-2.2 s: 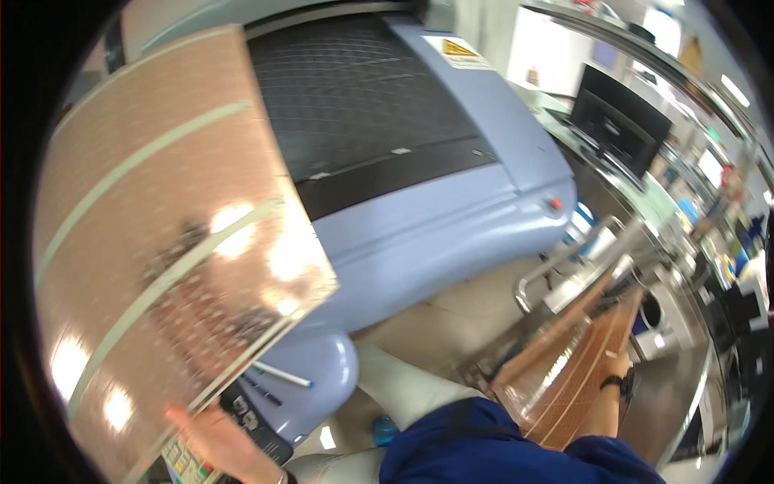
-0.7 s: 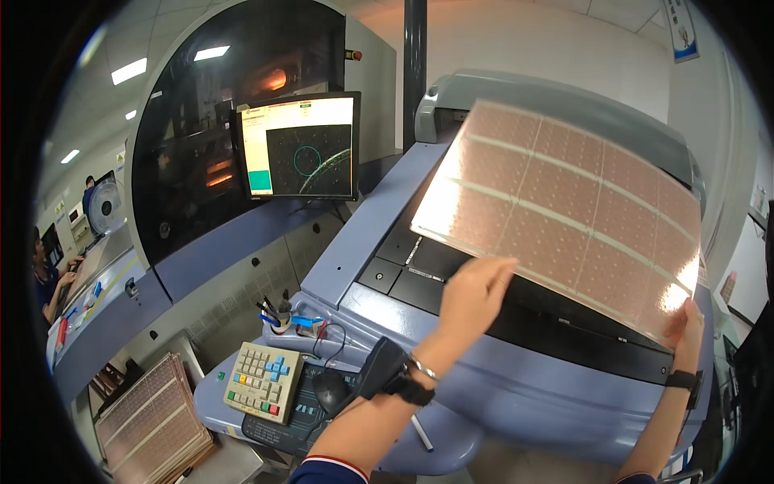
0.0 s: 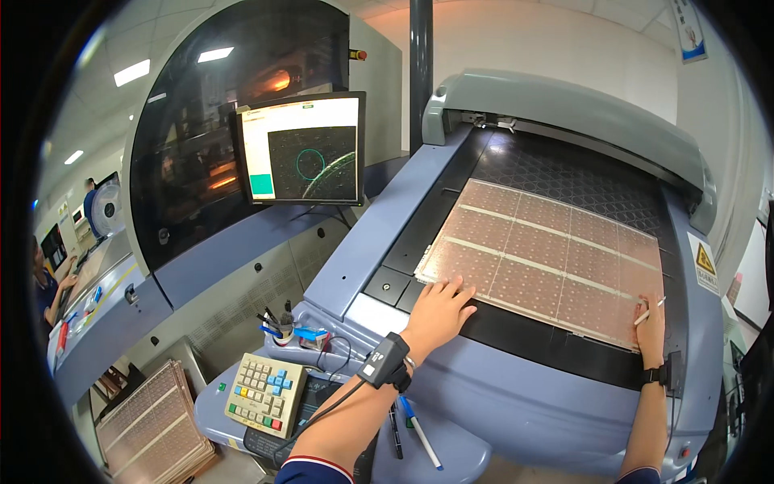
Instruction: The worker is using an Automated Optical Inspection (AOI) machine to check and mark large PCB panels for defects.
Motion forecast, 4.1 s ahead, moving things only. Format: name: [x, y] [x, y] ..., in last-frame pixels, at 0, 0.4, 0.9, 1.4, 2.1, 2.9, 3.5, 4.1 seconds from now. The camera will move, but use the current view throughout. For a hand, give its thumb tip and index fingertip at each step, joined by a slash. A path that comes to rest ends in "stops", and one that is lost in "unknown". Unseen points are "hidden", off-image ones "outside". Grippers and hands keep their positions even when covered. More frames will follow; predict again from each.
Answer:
large copper PCB panel: [541, 257] [505, 292] stops
white pen-style scraper knife: [649, 311] [602, 325] [494, 375] [483, 391] [477, 397] [481, 398] [483, 398] [423, 454]
left hand: [470, 308]/[472, 287] [249, 344]/[251, 331] [231, 393]/[230, 387] [230, 393]/[226, 383] [228, 394]/[228, 385] [230, 393]/[229, 385] [228, 393]/[228, 384] [383, 476]/[380, 449]
right hand: [642, 308]/[642, 299] [590, 321]/[588, 304] [486, 374]/[475, 358] [475, 388]/[462, 377] [472, 397]/[457, 388] unknown

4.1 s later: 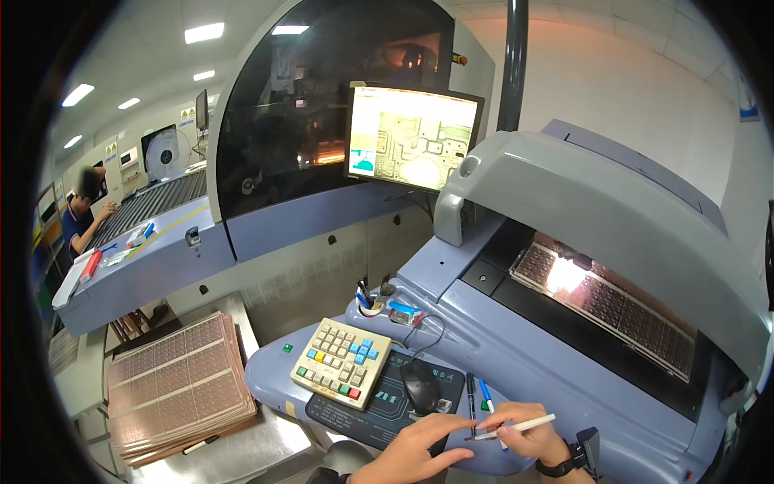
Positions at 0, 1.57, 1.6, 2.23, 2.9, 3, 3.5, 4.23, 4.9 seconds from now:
white pen-style scraper knife: [514, 427] [591, 276] [592, 277] [596, 281] stops
left hand: [469, 450]/[474, 422] [476, 459]/[464, 465] [476, 459]/[464, 465] [483, 461]/[469, 465] [484, 462]/[473, 464] [483, 462]/[472, 464] [483, 462]/[474, 464] [571, 367]/[572, 350] [580, 351]/[582, 327]
right hand: [496, 428]/[484, 425] [584, 272]/[587, 266] [583, 272]/[586, 266] [587, 277]/[592, 268] [590, 278]/[592, 276] stops

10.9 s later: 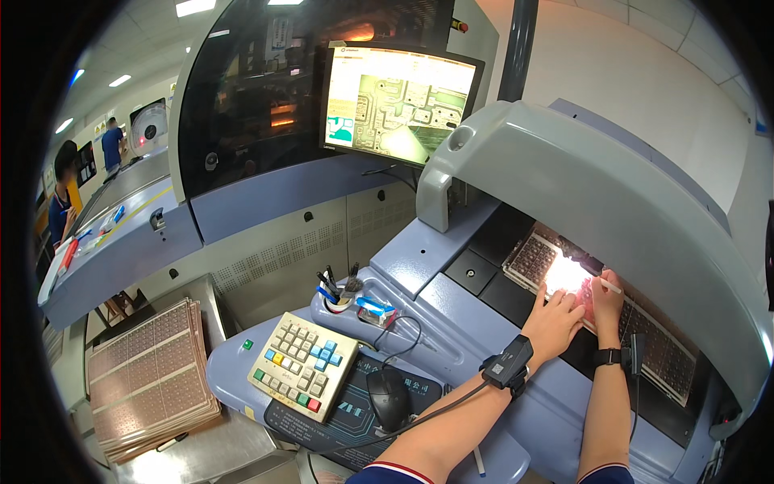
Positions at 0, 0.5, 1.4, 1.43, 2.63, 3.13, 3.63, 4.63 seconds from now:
white pen-style scraper knife: [608, 286] [610, 286] [609, 285] [609, 285] [604, 289] [601, 293] [615, 300] [602, 419]
left hand: [580, 322]/[580, 311] [581, 323]/[580, 312] [580, 324]/[580, 312] [580, 324]/[580, 312] [580, 325]/[579, 312] [580, 324]/[580, 311] [587, 358]/[598, 342] [255, 356]/[252, 347]
right hand: [598, 278]/[597, 284] [597, 278]/[597, 282] [597, 278]/[597, 283] [597, 278]/[597, 283] [592, 280]/[597, 287] [592, 284]/[592, 286] [603, 290]/[604, 286] [599, 407]/[586, 410]

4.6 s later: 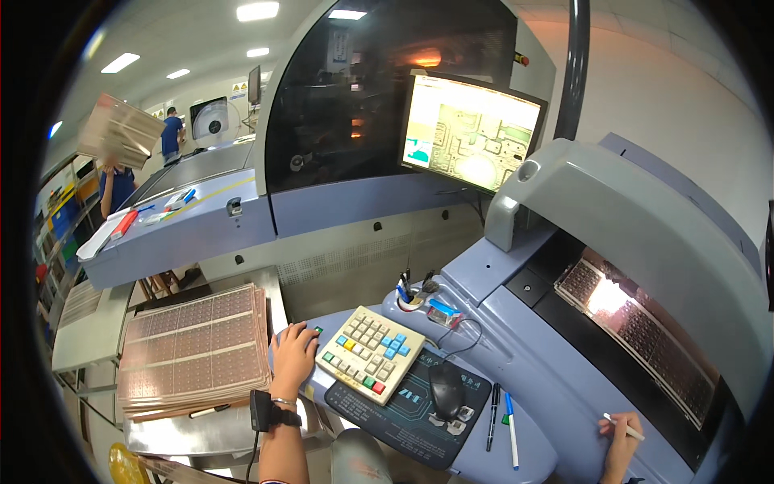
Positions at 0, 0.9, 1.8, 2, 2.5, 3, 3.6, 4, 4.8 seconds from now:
large copper PCB panel: [643, 324] [643, 324] [643, 324] [643, 324] [643, 324] [643, 324] [643, 324] [660, 303] hidden
white pen-style scraper knife: [624, 427] [615, 429] [614, 430] [616, 430] [616, 430] [615, 431] [644, 373] [631, 338] hidden
right hand: [623, 415]/[611, 419] [613, 417]/[604, 423] [612, 417]/[601, 424] [612, 418]/[603, 422] [612, 419]/[603, 421] [612, 419]/[603, 422] [632, 362]/[641, 347] [616, 348]/[626, 326] unknown

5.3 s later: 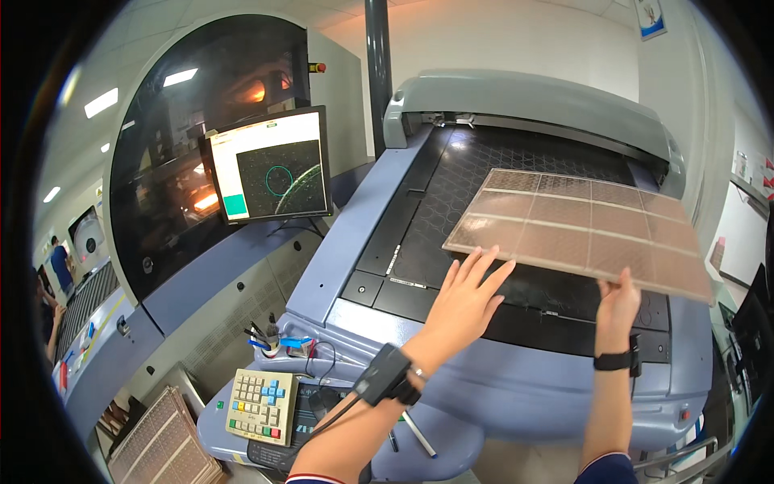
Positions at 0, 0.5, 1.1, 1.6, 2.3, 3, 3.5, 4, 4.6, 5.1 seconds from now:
large copper PCB panel: [580, 227] [520, 237] [509, 247] stops
white pen-style scraper knife: [679, 223] [643, 279] [612, 314] [507, 367] [489, 393] [483, 398] stops
left hand: [499, 298]/[512, 264] [474, 292]/[474, 269] [424, 330]/[428, 304] [224, 411]/[223, 405] [228, 416]/[224, 405] stops
right hand: [628, 269]/[626, 262] [667, 292]/[674, 283] [603, 305]/[602, 294] [498, 368]/[485, 355] [480, 396]/[465, 383] [476, 400]/[460, 389] stops

